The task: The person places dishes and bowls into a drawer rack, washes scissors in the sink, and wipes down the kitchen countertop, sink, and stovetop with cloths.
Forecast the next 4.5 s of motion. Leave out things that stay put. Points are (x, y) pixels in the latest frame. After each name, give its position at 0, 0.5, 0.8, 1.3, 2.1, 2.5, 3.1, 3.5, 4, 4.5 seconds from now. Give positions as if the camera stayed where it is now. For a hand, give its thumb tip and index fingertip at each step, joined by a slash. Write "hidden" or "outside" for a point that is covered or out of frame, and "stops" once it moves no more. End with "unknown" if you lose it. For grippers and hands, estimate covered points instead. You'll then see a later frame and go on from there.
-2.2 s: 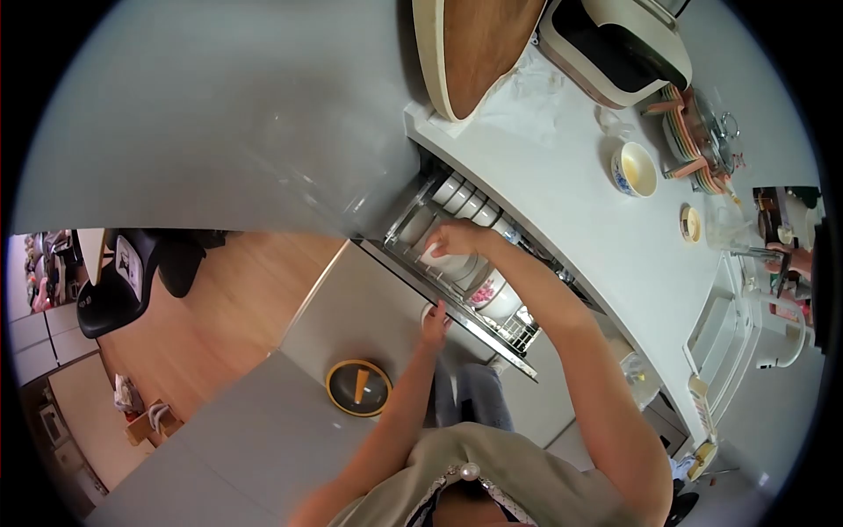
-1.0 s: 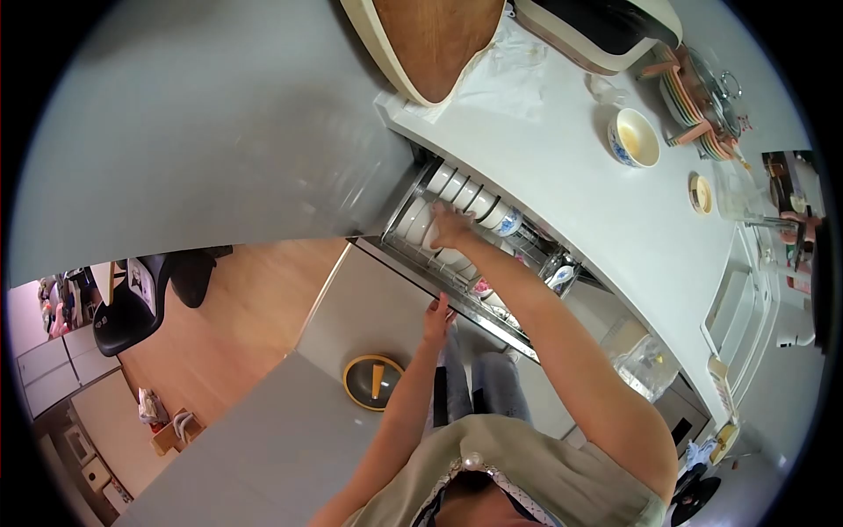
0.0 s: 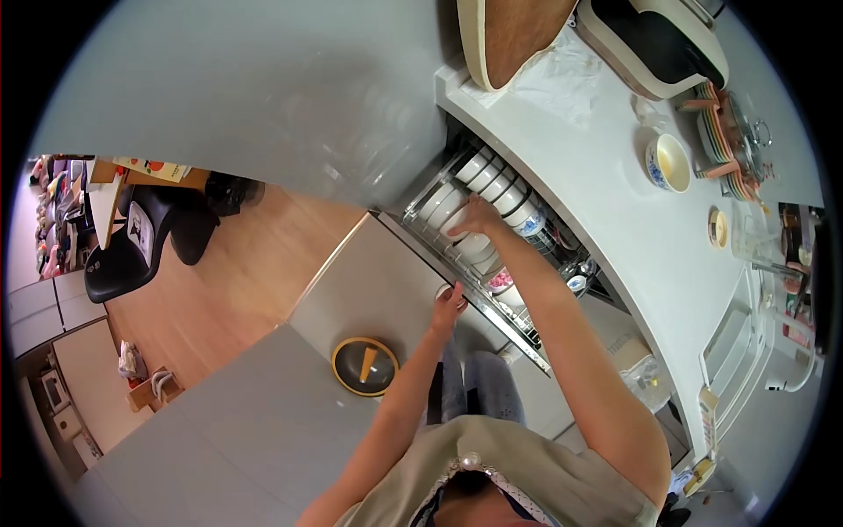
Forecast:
dish rack drawer: (483, 258) (490, 257) (489, 258) (486, 258) (478, 260) (492, 257) (544, 235) (554, 241) (584, 268) (584, 268)
left hand: (457, 283)/(461, 291) (459, 293)/(464, 293) (461, 292)/(465, 292) (461, 291)/(464, 290) (461, 290)/(465, 290) (473, 301)/(472, 287) (509, 240)/(510, 227) (528, 233)/(526, 235) (495, 340)/(490, 334) (523, 363)/(515, 352)
right hand: (451, 237)/(469, 202) (445, 241)/(472, 204) (459, 228)/(467, 190) (464, 234)/(464, 192) (455, 227)/(465, 209) (463, 241)/(475, 226) (585, 371)/(593, 366) (621, 431)/(627, 427) (656, 399)/(650, 393) (656, 399)/(650, 389)

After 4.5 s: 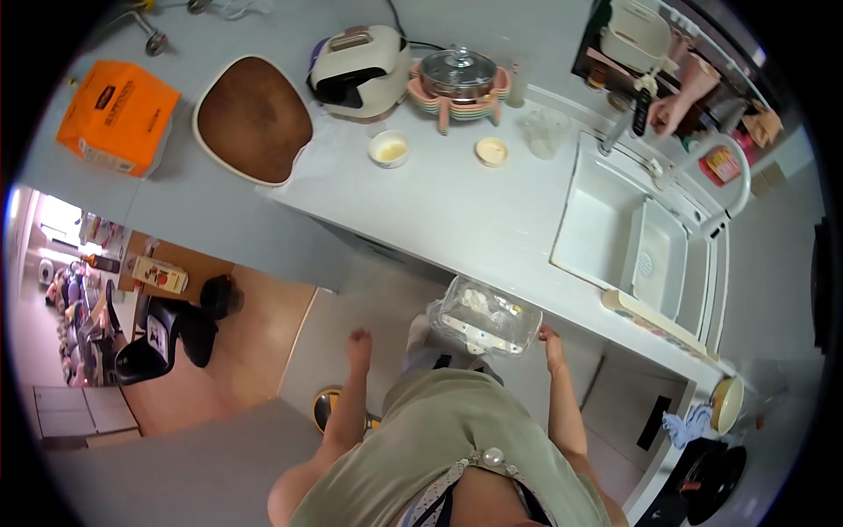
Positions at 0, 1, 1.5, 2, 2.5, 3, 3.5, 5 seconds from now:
blue-patterned bowl with yellow liquid: (389, 149) (396, 147) (340, 179) (293, 206) (301, 190) stops
small plastic-wrapped white bundle: (367, 128) (367, 128) (367, 128) (393, 118) stops
light blue cloth: (678, 430) (678, 430) (678, 430) (678, 430) (678, 430) (678, 430) (678, 430) (386, 217)
left hand: (367, 332)/(363, 328) (405, 161)/(377, 125) (344, 188)/(318, 155) (300, 211)/(270, 187) (313, 195)/(282, 173) (315, 193)/(281, 177) (401, 250)/(381, 232) (315, 233)/(306, 223)
right hand: (544, 331)/(535, 325) (468, 254)/(473, 259) (386, 140)/(405, 122) (399, 113)/(407, 101) (398, 171)/(403, 152) (576, 277)/(577, 272) (653, 420)/(661, 424) (360, 229)/(363, 213)

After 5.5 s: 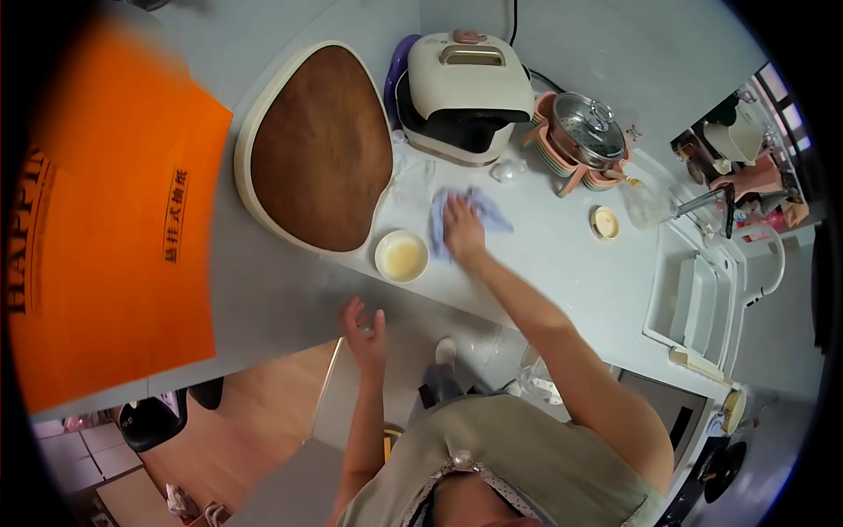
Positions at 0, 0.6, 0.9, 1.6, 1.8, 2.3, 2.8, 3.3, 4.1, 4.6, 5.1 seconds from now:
blue-patterned bowl with yellow liquid: (402, 256) (405, 256) (405, 255) (441, 224) (460, 202) (454, 197) stops
round cream lid: (605, 223) (605, 223) (605, 223) (605, 223) (605, 223) (605, 223) (616, 228) (723, 300) (715, 307) (712, 322) (728, 333)
clear cup with handle: (643, 204) (643, 204) (643, 204) (643, 204) (643, 204) (643, 204) (643, 204) (643, 204) (646, 217) (707, 262) (725, 278)
light blue cloth: (468, 220) (550, 297) (465, 220) (520, 295) (554, 262) (593, 319) stops
left hand: (381, 313)/(357, 298) (434, 288)/(397, 231) (430, 281)/(404, 225) (459, 243)/(453, 188) (474, 225)/(474, 169) (538, 231)/(537, 185) (625, 252)/(631, 211) (671, 298)/(675, 262) (652, 231)/(640, 221) (704, 282)/(697, 268) (723, 295)/(723, 280)
right hand: (448, 223)/(447, 205) (556, 290)/(561, 278) (464, 212)/(463, 195) (521, 294)/(521, 274) (561, 265)/(560, 246) (603, 315)/(604, 305) (635, 323)/(657, 309) (721, 303)/(712, 284) (732, 307)/(717, 295) (715, 342)/(728, 309) (734, 357)/(747, 322)

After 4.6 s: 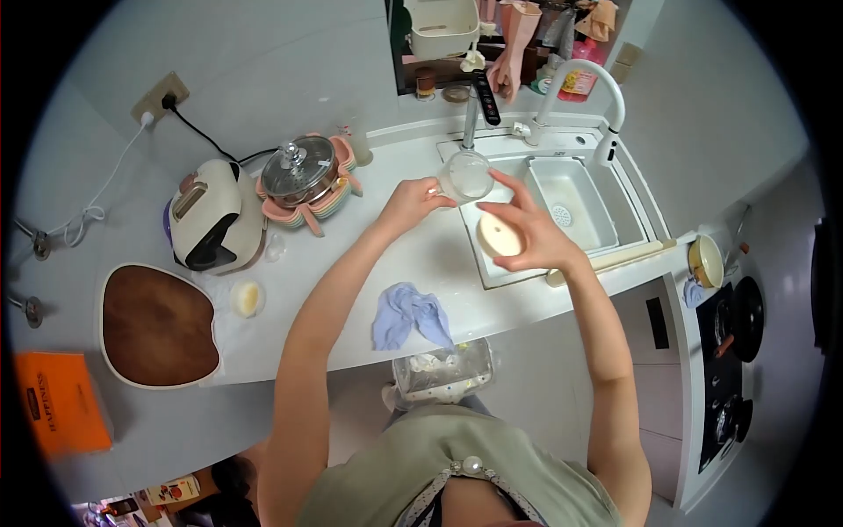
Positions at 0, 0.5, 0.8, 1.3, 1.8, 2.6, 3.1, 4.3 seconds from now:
round cream lid: (499, 235) (536, 227) (605, 222) (605, 226) (538, 207) (380, 304) (294, 292) (294, 296)
clear cup with handle: (465, 177) (498, 171) (482, 111) (490, 141) (503, 207) (313, 301) (264, 336) (268, 332)
light blue cloth: (410, 316) (410, 316) (410, 316) (410, 316) (410, 316) (410, 316) (410, 316) (428, 154)
left hand: (454, 205)/(437, 198) (490, 194)/(471, 182) (493, 155)/(489, 156) (495, 182)/(491, 183) (491, 235)/(466, 230) (314, 329)/(316, 338) (266, 354)/(271, 361) (317, 435)/(311, 433)
right hand: (503, 257)/(486, 209) (542, 253)/(537, 193) (627, 230)/(603, 187) (623, 228)/(607, 194) (548, 230)/(524, 187) (376, 313)/(381, 285) (293, 316)/(299, 281) (420, 157)/(428, 141)

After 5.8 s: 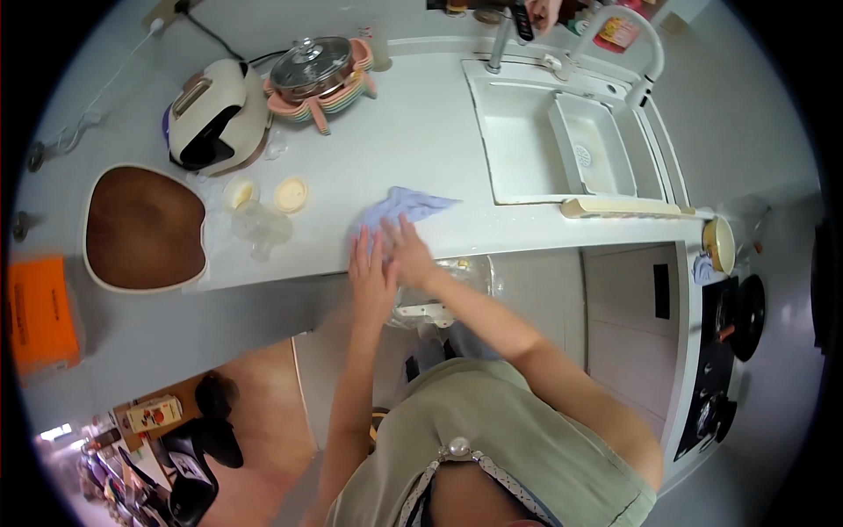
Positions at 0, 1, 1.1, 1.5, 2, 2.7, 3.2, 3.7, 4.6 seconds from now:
light blue cloth: (399, 215) (476, 212) (465, 192) (454, 85) (473, 77) (525, 215) (596, 240) (653, 231) (672, 220)
left hand: (390, 263)/(374, 239) (463, 216)/(457, 191) (451, 183)/(441, 161) (448, 65)/(428, 57) (470, 81)/(467, 67) (562, 233)/(555, 215) (634, 248)/(640, 236) (652, 230)/(659, 218) (590, 166)/(574, 159)
right hand: (393, 249)/(387, 223) (489, 222)/(477, 198) (473, 198)/(462, 175) (501, 116)/(498, 101) (532, 118)/(528, 108) (635, 131)/(632, 122) (643, 241)/(642, 229) (679, 227)/(679, 217) (679, 214)/(675, 213)

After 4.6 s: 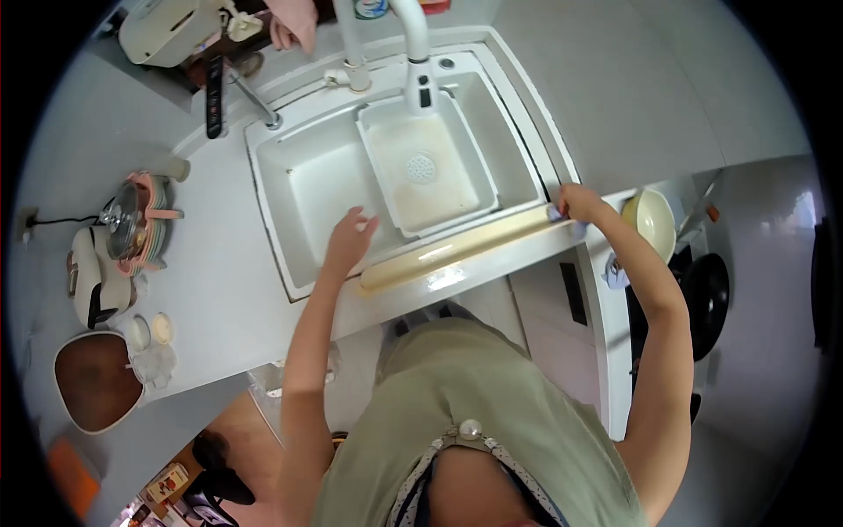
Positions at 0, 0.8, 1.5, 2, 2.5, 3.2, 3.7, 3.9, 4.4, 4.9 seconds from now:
light blue cloth: (566, 215) (561, 174) (494, 176) (544, 214) (530, 263) (276, 380) (259, 365) (261, 366) (245, 336) (261, 308)
light blue cloth: (616, 273) (616, 273) (616, 273) (615, 259) (591, 303) (376, 303) (253, 249) (240, 167) (285, 113) (316, 83)
white sink strainer tray: (427, 165) (350, 190) (338, 185) stops
left hand: (379, 222)/(365, 213) (309, 224)/(301, 214) (485, 154)/(505, 162) (545, 204)/(548, 190) (527, 242)/(539, 240) (258, 381)/(260, 363) (262, 362)/(243, 360) (264, 363)/(246, 360) (248, 336)/(233, 330) (264, 305)/(247, 298)
right hand: (567, 214)/(561, 214) (574, 158)/(566, 152) (545, 243)/(548, 237) (612, 276)/(622, 272) (611, 313)/(597, 304) (373, 329)/(372, 311) (250, 283)/(239, 260) (235, 193)/(230, 173) (286, 126)/(278, 112) (325, 101)/(324, 88)

